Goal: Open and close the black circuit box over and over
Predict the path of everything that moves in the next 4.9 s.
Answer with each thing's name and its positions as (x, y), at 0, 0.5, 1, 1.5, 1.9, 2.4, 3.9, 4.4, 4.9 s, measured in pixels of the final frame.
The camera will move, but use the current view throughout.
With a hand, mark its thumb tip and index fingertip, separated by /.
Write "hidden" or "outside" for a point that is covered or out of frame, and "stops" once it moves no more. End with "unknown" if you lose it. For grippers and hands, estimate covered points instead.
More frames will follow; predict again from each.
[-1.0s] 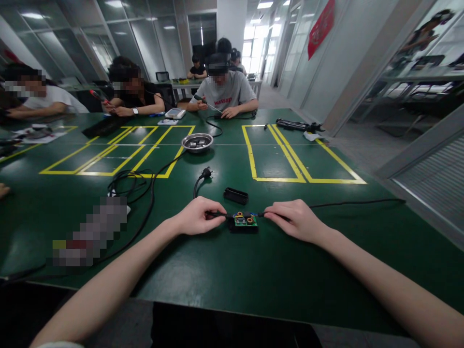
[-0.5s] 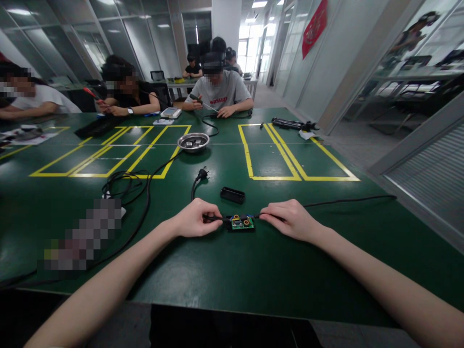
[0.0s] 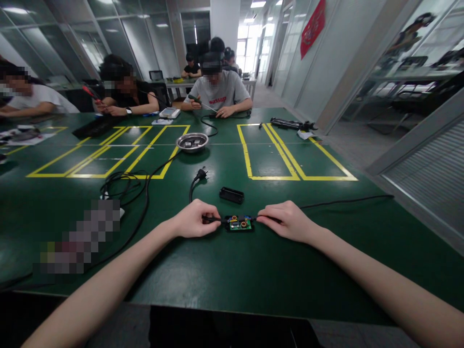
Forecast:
black plastic box lid: (231, 195) (231, 195) (231, 195) (231, 195) (231, 195) (240, 211) (238, 221) stops
left hand: (220, 225)/(219, 227) (217, 225)/(216, 227) (218, 223)/(213, 227) (219, 223)/(214, 229) (228, 229)/(228, 196) (230, 235)/(233, 210) (235, 227)/(231, 221) (239, 232)/(234, 220) (241, 243)/(243, 216)
right hand: (258, 219)/(256, 222) (255, 221)/(254, 225) (251, 222)/(258, 227) (251, 223)/(254, 225) (256, 203)/(247, 192) (252, 214)/(242, 206) (238, 234)/(236, 218) (239, 234)/(239, 221) (251, 228)/(239, 220)

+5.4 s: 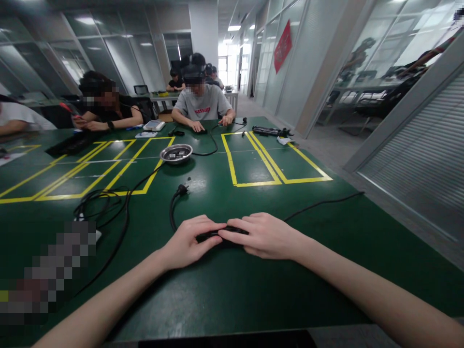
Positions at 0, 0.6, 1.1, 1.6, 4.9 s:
black plastic box lid: (222, 230) (223, 231) (276, 169) (299, 173) hidden
black plastic box base: (223, 238) (223, 239) (275, 173) (298, 176) hidden
left hand: (220, 237)/(229, 228) (223, 237)/(223, 230) (214, 229)/(222, 215) (216, 233)/(223, 225) (218, 238)/(224, 233)
right hand: (238, 243)/(221, 233) (229, 252)/(210, 231) (274, 175)/(274, 159) (295, 175)/(298, 164) unknown

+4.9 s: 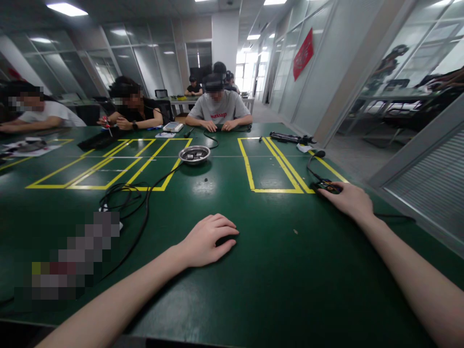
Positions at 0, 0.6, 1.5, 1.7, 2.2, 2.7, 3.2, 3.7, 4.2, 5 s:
green circuit board with black power cord: hidden (253, 263) (251, 236) (243, 229) (241, 228) (241, 231) (241, 228) (240, 228) (241, 243) (241, 238)
black plastic box lid: hidden (242, 242) (241, 213) stops
black plastic box base: hidden (256, 276) (247, 248) stops
left hand: (234, 243)/(240, 238) (249, 277)/(246, 249) (237, 250)/(240, 228) (235, 241)/(240, 223) (234, 232)/(237, 223) (230, 226)/(229, 231) (232, 233)/(228, 228) (222, 216)/(210, 230) (223, 230)/(210, 243) (223, 227)/(211, 240)

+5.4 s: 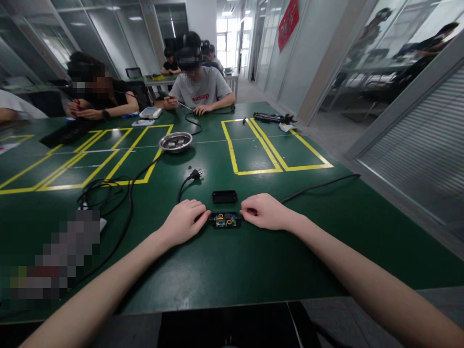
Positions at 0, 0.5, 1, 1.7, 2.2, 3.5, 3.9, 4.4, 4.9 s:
black plastic box lid: (224, 196) (224, 196) (225, 197) (227, 206) (227, 210) (225, 217) stops
left hand: (210, 212)/(201, 223) (207, 207)/(201, 216) (213, 210)/(213, 194) (219, 231)/(221, 197) (219, 232)/(221, 203) (222, 225)/(224, 211) stops
right hand: (243, 213)/(252, 220) (238, 205)/(236, 204) (238, 204)/(235, 195) (235, 204)/(227, 200) (232, 212)/(226, 208) (230, 224)/(222, 215) (227, 222)/(223, 215) (227, 222)/(226, 212) (228, 224)/(230, 217)

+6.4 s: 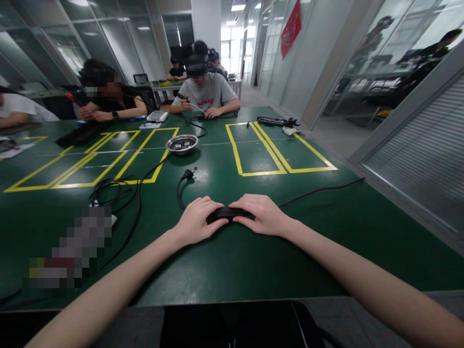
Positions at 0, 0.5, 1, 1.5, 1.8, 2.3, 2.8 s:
black plastic box lid: (227, 212) (250, 184) (300, 168) (297, 166) (299, 165) (308, 163) hidden
black plastic box base: (227, 217) (248, 188) (298, 171) (295, 170) (296, 169) (306, 167) hidden
left hand: (229, 221)/(225, 212) (217, 206)/(222, 191) (220, 212)/(226, 205) (222, 216)/(227, 208) stops
right hand: (233, 220)/(228, 211) (249, 191)/(243, 175) (295, 172)/(303, 166) (293, 169)/(296, 161) (295, 169)/(296, 160) (301, 166)/(307, 163) unknown

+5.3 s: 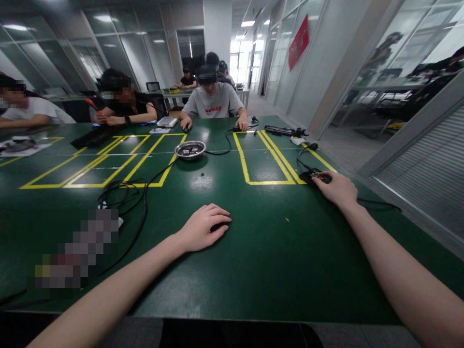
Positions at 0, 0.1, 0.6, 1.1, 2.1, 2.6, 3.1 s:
green circuit board with black power cord: (319, 177) (314, 177) (254, 226) (247, 236) stops
black plastic box base: (307, 178) (303, 179) (255, 240) (246, 255) stops
left hand: (227, 227)/(231, 225) (227, 227)/(232, 225) (230, 230)/(231, 226) (236, 249)/(236, 234) outside/(236, 298) unknown
right hand: (309, 176)/(315, 176) (304, 179)/(312, 177) (250, 237)/(243, 224) (244, 244)/(237, 233) (244, 244)/(238, 230) (245, 243)/(239, 230) (242, 244)/(232, 227)

